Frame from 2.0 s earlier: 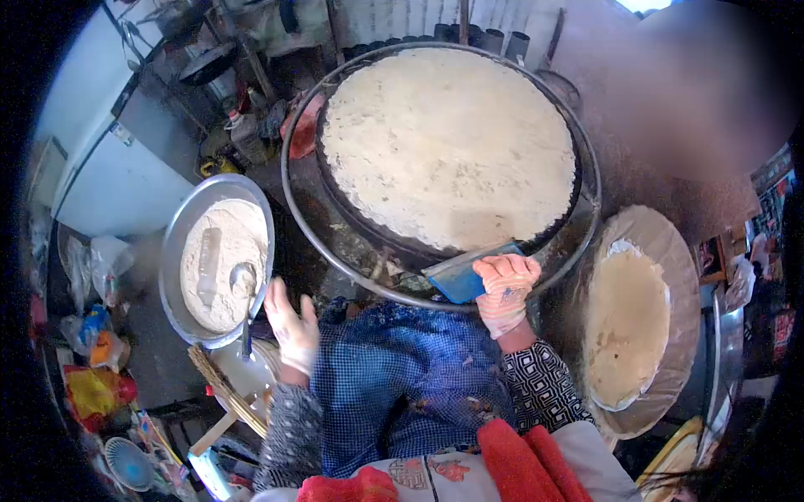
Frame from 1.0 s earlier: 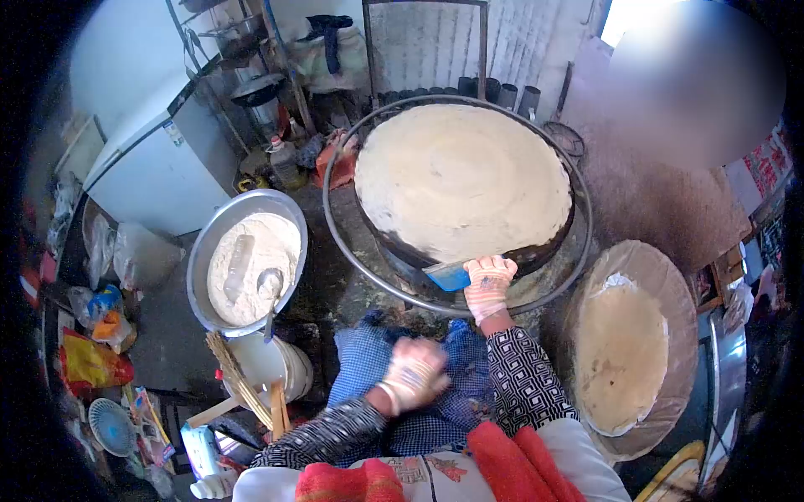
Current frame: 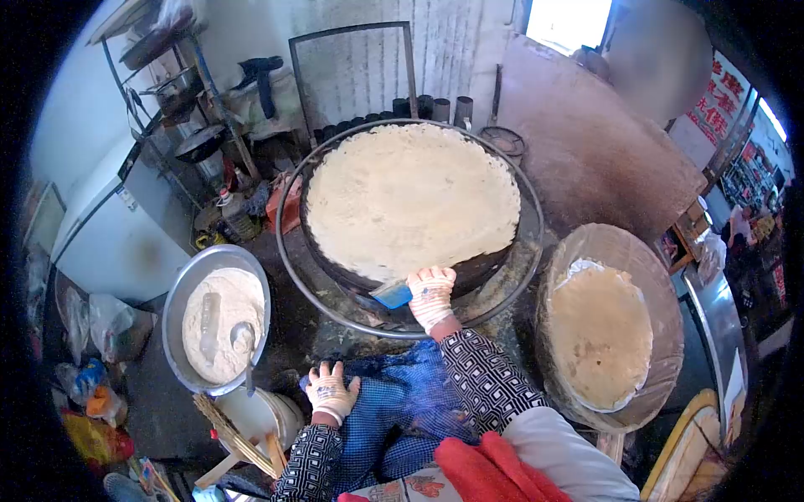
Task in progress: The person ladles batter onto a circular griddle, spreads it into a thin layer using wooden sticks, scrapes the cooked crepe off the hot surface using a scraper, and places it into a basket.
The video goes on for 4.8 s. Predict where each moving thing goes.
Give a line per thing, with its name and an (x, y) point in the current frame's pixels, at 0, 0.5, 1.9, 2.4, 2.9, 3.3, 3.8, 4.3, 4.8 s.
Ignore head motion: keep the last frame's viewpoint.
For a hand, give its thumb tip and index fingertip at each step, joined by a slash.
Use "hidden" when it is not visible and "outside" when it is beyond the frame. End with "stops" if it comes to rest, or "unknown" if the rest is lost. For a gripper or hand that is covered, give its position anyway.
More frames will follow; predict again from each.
blue scraper: (394, 294) (391, 286) (350, 256) (355, 245) (397, 269) (541, 326) (404, 288) (366, 254) (341, 259)
large thin crepe: (412, 201) (400, 195) (384, 187) (393, 188) (383, 190) (395, 199) (395, 199) (382, 185) (377, 186)
left hand: (358, 383)/(338, 365) (334, 369)/(312, 353) (298, 308)/(292, 291) (335, 322)/(320, 315) (382, 352)/(380, 331) (347, 354)/(324, 335) (348, 361)/(329, 342) (306, 297)/(299, 280) (447, 415)/(455, 397)
right hand: (410, 284)/(411, 284) (407, 276)/(408, 275) (369, 260)/(364, 246) (377, 251)/(372, 241) (418, 269)/(405, 259) (547, 331)/(547, 321) (428, 291)/(421, 277) (388, 254)/(382, 241) (365, 262)/(356, 250)

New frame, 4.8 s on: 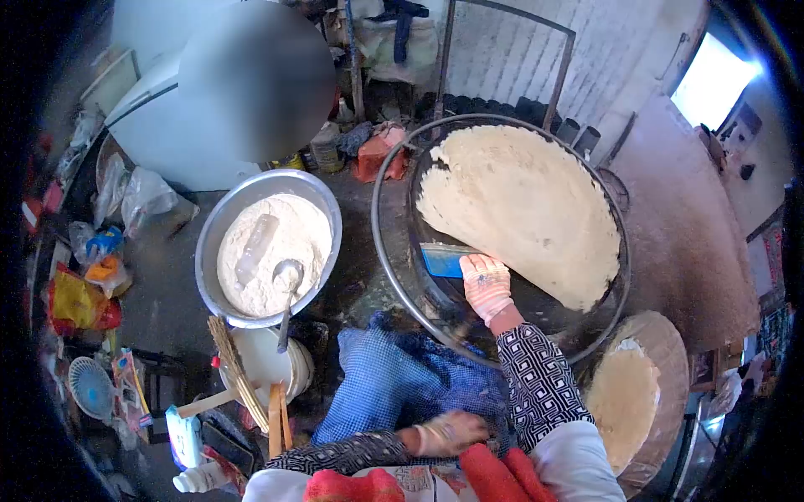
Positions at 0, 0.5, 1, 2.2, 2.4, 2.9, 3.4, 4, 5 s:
blue scraper: (446, 260) (448, 263) (460, 256) (474, 233) (482, 235) (524, 362) (549, 475) outside outside
large thin crepe: (520, 207) (516, 218) (521, 220) (542, 270) (545, 282) (519, 294) (604, 312) (604, 312) (566, 280)
left hand: (472, 448)/(487, 434) (437, 391)/(441, 377) (366, 264)/(368, 251) (434, 420)/(428, 413) (433, 421)/(426, 413) (422, 420)/(418, 413) (456, 431)/(445, 418) (490, 450)/(486, 441) (504, 305)/(490, 268)
right hand: (469, 274)/(465, 258) (468, 272)/(468, 259) (473, 273)/(481, 258) (480, 244)/(487, 240) (487, 247)/(494, 244) (523, 281)/(526, 279) (536, 478)/(531, 472) outside (582, 364)/(563, 358)

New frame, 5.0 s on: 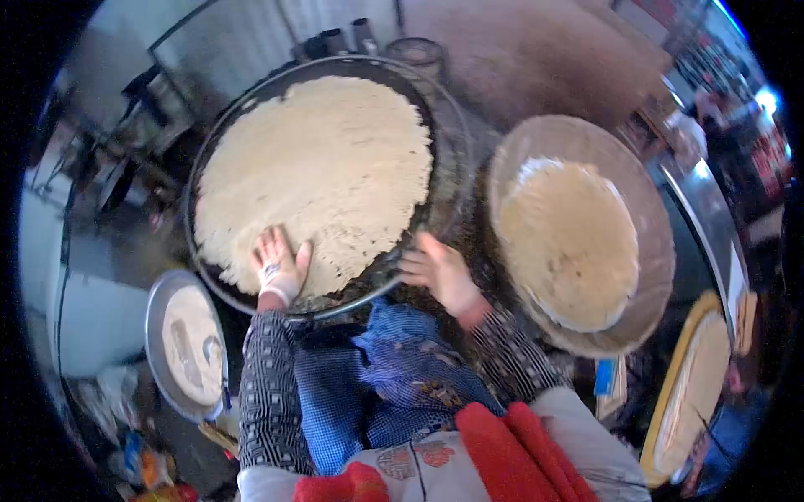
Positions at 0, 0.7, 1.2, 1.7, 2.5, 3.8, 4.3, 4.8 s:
large thin crepe: (314, 182) (551, 193) (598, 171) (580, 239) (530, 265) stops
round black griddle with metal ring: (317, 182) (309, 170) (315, 168) (324, 166) (290, 180) stops
small white bottle cap: outside outside outside outside outside outside outside (235, 472)
long flat wooden stick: (308, 466) (308, 466) (308, 466) (308, 466) (308, 466) (294, 495) outside outside
left hand: (310, 246)/(277, 228) (311, 315)/(295, 311) (338, 313)/(328, 303) (301, 321)/(292, 310) (374, 402)/(365, 391) outside outside outside
right hand: (427, 236)/(413, 244) (657, 123)/(660, 129) (547, 150)/(549, 150) (540, 284)/(540, 287) (250, 324)/(230, 289) outside outside (210, 461)/(231, 467)

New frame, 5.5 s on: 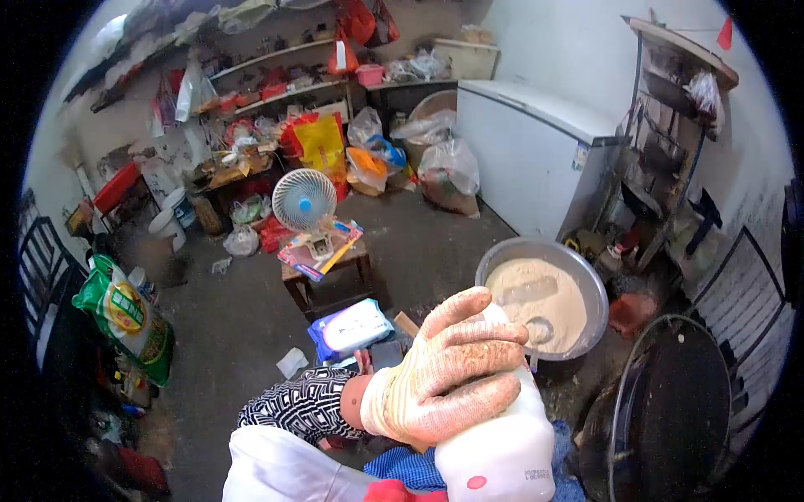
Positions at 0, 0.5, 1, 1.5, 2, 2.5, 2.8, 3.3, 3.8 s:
white plastic bottle: (496, 420) (545, 500) outside outside outside (427, 469) (421, 439) (377, 411) (347, 379)
left hand: (490, 408)/(511, 389) (516, 443)/(567, 430) (491, 483)/(545, 497) outside outside (433, 495)/(445, 446) (426, 473)/(439, 429) (401, 458)/(422, 419) (370, 403)/(365, 368)
right hand: (507, 413)/(493, 429) (510, 415)/(496, 428) (514, 420)/(498, 432) (513, 421)/(497, 432) (517, 425)/(501, 433) (524, 432)/(509, 430) (434, 434)/(441, 413) (382, 444)/(396, 401) (340, 385)/(356, 341)

